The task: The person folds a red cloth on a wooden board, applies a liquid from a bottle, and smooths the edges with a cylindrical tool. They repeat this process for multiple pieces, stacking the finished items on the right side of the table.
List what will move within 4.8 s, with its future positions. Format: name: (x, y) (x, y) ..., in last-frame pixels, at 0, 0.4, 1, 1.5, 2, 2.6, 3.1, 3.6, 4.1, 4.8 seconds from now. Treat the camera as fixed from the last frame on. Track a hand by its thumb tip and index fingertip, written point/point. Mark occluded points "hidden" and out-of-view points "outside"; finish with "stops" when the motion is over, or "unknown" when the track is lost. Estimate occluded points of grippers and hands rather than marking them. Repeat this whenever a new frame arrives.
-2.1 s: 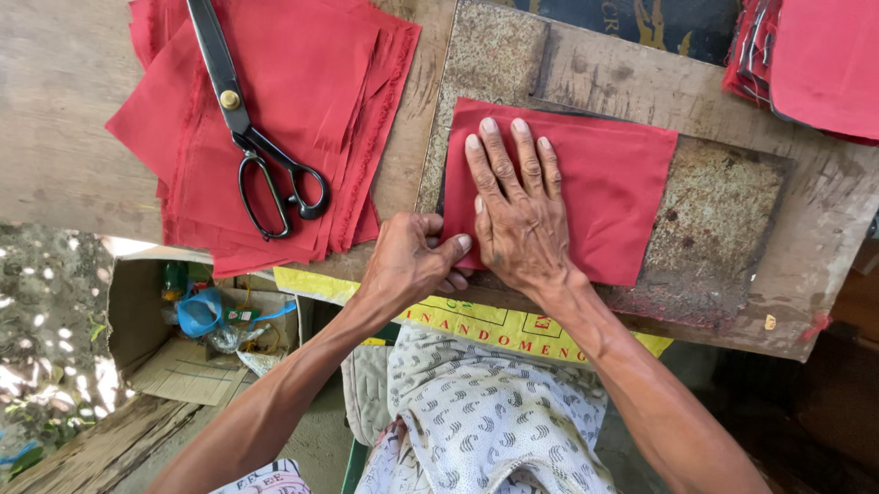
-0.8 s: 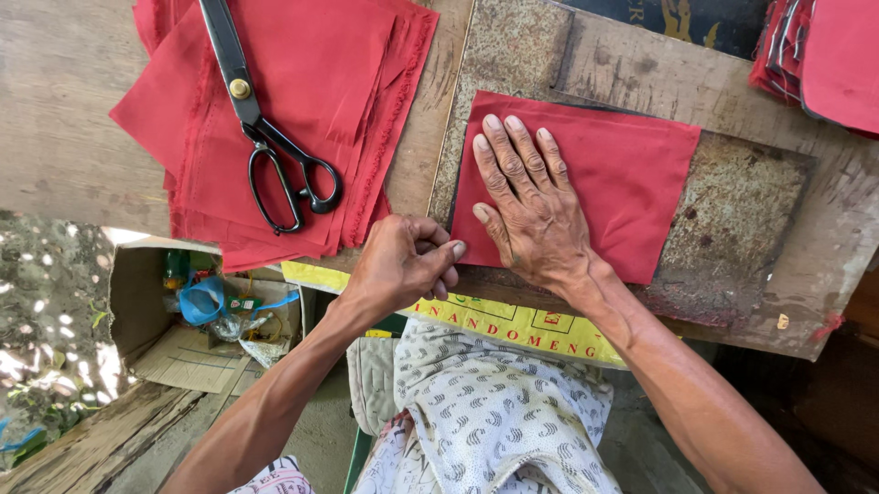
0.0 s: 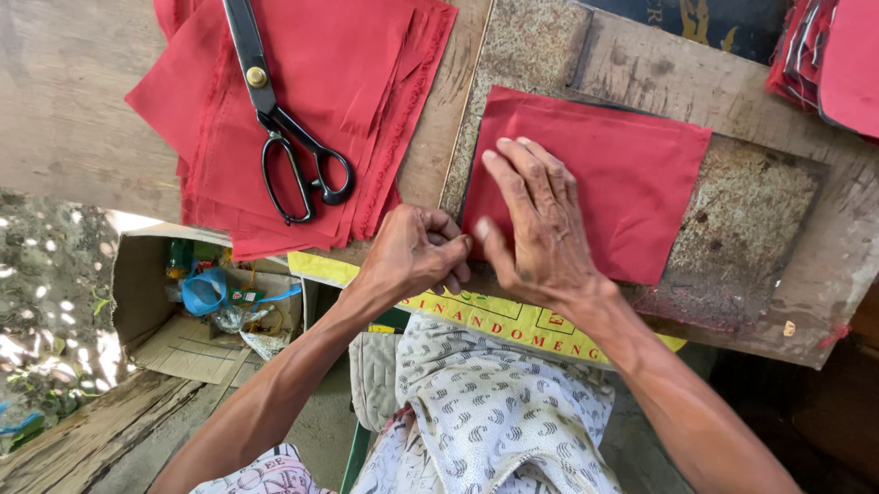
left hand: (466, 240)/(460, 257) (462, 241)/(458, 263) (460, 251)/(455, 265) (452, 155)/(431, 142) (504, 112)/(480, 83) (526, 142)/(541, 107) (575, 189)/(577, 100) (576, 196)/(585, 111) stops
right hand: (488, 225)/(494, 152) (479, 227)/(482, 149) (471, 224)/(482, 153) (448, 246)/(484, 152) (447, 248)/(476, 168) (456, 313)/(426, 261) (692, 219)/(741, 175) (687, 202)/(718, 162) (625, 291)/(671, 225) (637, 256)/(642, 244)

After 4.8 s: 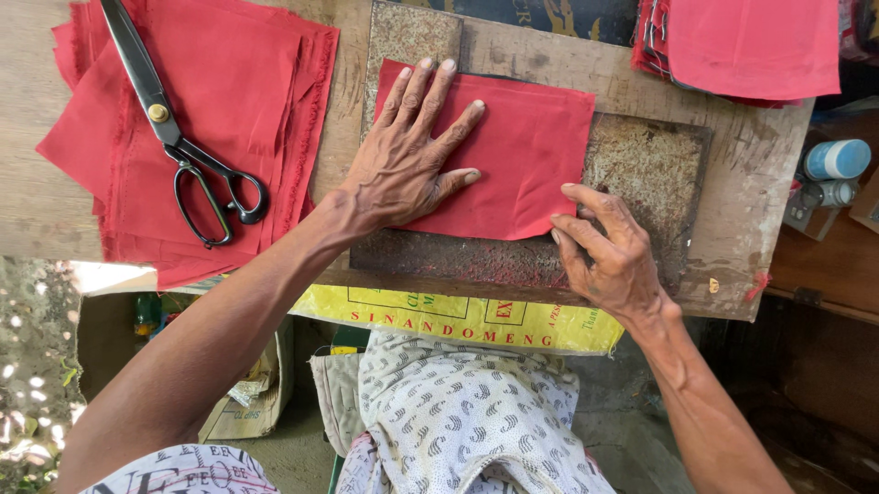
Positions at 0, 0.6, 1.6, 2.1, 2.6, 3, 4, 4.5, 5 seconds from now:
left hand: (483, 175)/(481, 101) (482, 172)/(482, 101) (461, 184)/(467, 126) (458, 185)/(461, 131) (503, 233)/(499, 137) (504, 233)/(522, 155) (529, 243)/(548, 180) (553, 258)/(570, 162) (561, 253)/(577, 170)
right hand: (557, 230)/(557, 217) (594, 219)/(600, 188) (555, 252)/(601, 184) (553, 256)/(593, 190) (557, 261)/(599, 197) (559, 261)/(601, 196) (557, 262)/(602, 202) (563, 262)/(615, 196) (570, 261)/(616, 194)

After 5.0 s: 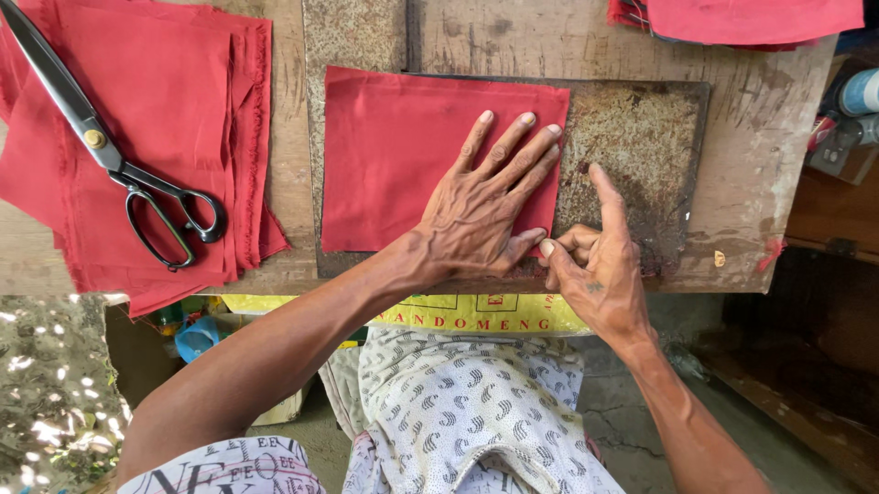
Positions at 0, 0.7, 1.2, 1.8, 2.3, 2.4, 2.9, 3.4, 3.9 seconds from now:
small yellow glass bottle with dark top: hidden hidden hidden hidden outside outside outside (329, 176) (337, 257)
left hand: (541, 239)/(550, 145) (551, 232)/(548, 142) (560, 259)/(551, 120) (414, 242)/(383, 88) outside outside outside (364, 204)/(328, 154) (377, 252)/(336, 205)
right hand: (552, 246)/(598, 168) (559, 247)/(591, 174) (529, 240)/(581, 105) (536, 245)/(570, 101) (539, 243)/(538, 135) (539, 244)/(537, 138) (540, 239)/(530, 128) (544, 229)/(434, 120) (542, 232)/(439, 126)

